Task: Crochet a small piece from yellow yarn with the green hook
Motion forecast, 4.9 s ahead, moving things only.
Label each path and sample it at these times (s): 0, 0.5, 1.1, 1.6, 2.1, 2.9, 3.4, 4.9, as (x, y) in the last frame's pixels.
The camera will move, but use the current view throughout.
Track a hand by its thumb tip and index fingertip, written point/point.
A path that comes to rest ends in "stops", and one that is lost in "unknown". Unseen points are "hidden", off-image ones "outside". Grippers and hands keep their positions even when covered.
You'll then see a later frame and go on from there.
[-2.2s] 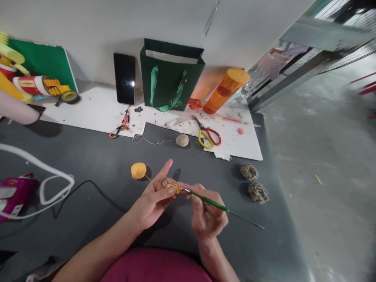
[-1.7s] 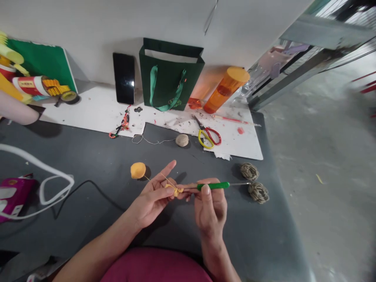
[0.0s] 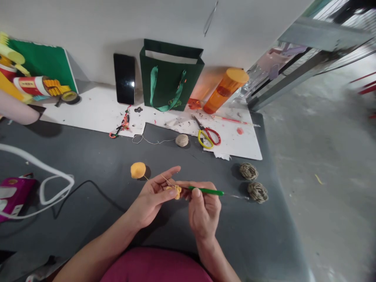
green crochet hook: (207, 191) (198, 210) (214, 189) (206, 197) (200, 208) (207, 194) (200, 187) (207, 189)
right hand: (197, 187)/(189, 187) (180, 191)/(177, 189) (202, 187)/(198, 186) (188, 192)/(182, 189) (180, 193)/(179, 190) (190, 189)/(186, 186) (186, 186)/(181, 185) (195, 187)/(188, 187)

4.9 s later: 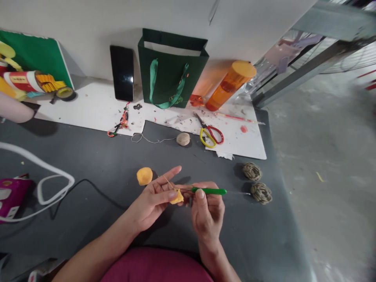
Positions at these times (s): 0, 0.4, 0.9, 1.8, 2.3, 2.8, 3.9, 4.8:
green crochet hook: (210, 191) (216, 193) (216, 190) (207, 193) (201, 208) (207, 195) (200, 187) (200, 186)
right hand: (197, 189)/(190, 189) (203, 192)/(199, 191) (207, 189)/(200, 190) (193, 192)/(187, 191) (182, 195)/(180, 193) (192, 192)/(189, 191) (189, 186)/(183, 186) (189, 185)/(184, 185)

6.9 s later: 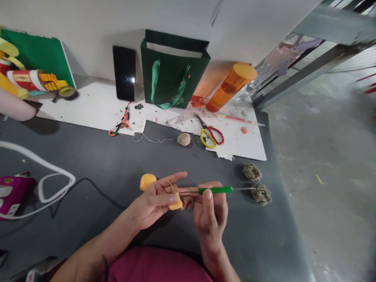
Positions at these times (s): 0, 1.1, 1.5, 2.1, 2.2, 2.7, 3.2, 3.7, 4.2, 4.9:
green crochet hook: (215, 190) (205, 184) (201, 183) (195, 189) (193, 190) (182, 186) (193, 194) (195, 195) (194, 197) (198, 199)
yellow crochet piece: (176, 203) (180, 193) (175, 194) (170, 196) (167, 197) (160, 194) (168, 200) (169, 196) (168, 201) (167, 201)
left hand: (179, 198)/(184, 175) (185, 200)/(181, 169) (177, 182)/(175, 161) (166, 188)/(175, 165) (163, 189)/(173, 166) (156, 186)/(167, 172) (160, 193)/(167, 172) (166, 190)/(175, 168) (171, 204)/(172, 166) (172, 208)/(173, 170)
right hand: (205, 189)/(199, 190) (196, 181)/(190, 183) (190, 181)/(185, 181) (175, 197)/(172, 177) (172, 200)/(169, 180) (165, 196)/(163, 179) (172, 198)/(170, 188) (175, 197)/(174, 186) (178, 197)/(174, 188) (179, 198)/(175, 194)

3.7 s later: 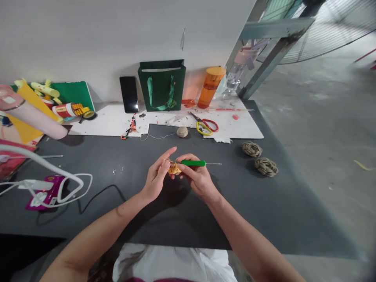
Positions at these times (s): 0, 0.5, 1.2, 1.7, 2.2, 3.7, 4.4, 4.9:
green crochet hook: (194, 163) (193, 165) (196, 164) (190, 181) (190, 178) (195, 163) (201, 158) (204, 158)
yellow crochet piece: (174, 169) (174, 174) (172, 174) (175, 176) (176, 179) (180, 176) stops
left hand: (170, 162)/(175, 149) (176, 174)/(173, 148) (177, 177)/(174, 150) (175, 171)/(171, 151) (177, 173)/(174, 154) (178, 176)/(176, 156) (179, 175)/(178, 156) (178, 175)/(179, 158)
right hand: (177, 164)/(177, 162) (180, 166)/(177, 164) (181, 166)/(179, 167) (175, 174)/(170, 170) (176, 174)/(171, 171) (185, 166)/(185, 164) (191, 161)/(191, 162) (194, 163)/(192, 164)

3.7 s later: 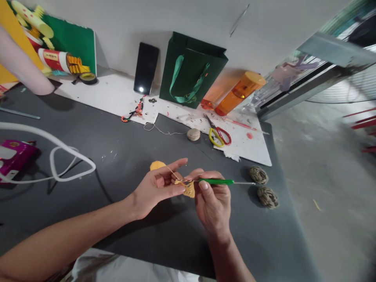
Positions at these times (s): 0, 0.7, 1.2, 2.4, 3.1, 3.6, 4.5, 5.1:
green crochet hook: (216, 182) (225, 177) (230, 179) (231, 189) (202, 210) (222, 195) (223, 178) (213, 193)
yellow crochet piece: (188, 190) (190, 190) (189, 192) (185, 187) (176, 178) (183, 182) (185, 188) (180, 184)
left hand: (188, 189)/(187, 161) (189, 188)/(189, 162) (186, 188)/(189, 164) (183, 183)/(183, 159) (178, 178)/(181, 153) (186, 182)/(183, 159) (187, 185)/(188, 164) (190, 188)/(190, 165)
right hand: (201, 181)/(201, 178) (211, 177)/(208, 178) (212, 180)/(210, 181) (206, 185)/(203, 185) (188, 189)/(180, 186) (199, 187)/(198, 183) (211, 178)/(205, 178) (194, 188)/(189, 186)

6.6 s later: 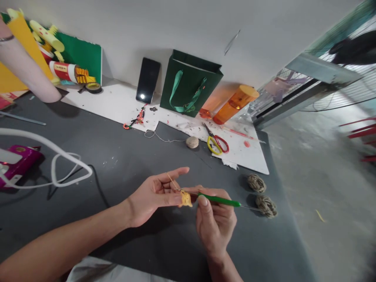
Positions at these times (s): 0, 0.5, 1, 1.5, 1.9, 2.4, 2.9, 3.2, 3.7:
green crochet hook: (220, 201) (218, 188) (211, 195) (202, 222) (213, 200) (225, 200) (220, 191) (215, 200) (212, 207)
yellow crochet piece: (186, 200) (185, 204) (187, 202) (176, 191) (184, 197) (182, 198) (181, 202) stops
left hand: (187, 200)/(188, 170) (189, 206)/(193, 181) (179, 200)/(189, 165) (185, 194)/(179, 161) (185, 193)/(182, 165) (184, 194)/(184, 166) (185, 197)/(187, 171) (187, 200)/(189, 173) (186, 195)/(183, 167)
right hand: (198, 194)/(199, 193) (209, 188)/(203, 188) (199, 197)/(198, 195) (183, 201)/(182, 198) (195, 194)/(194, 194) (206, 195)/(205, 193) (209, 190)/(203, 189) (197, 195)/(193, 196) (190, 197)/(190, 196)

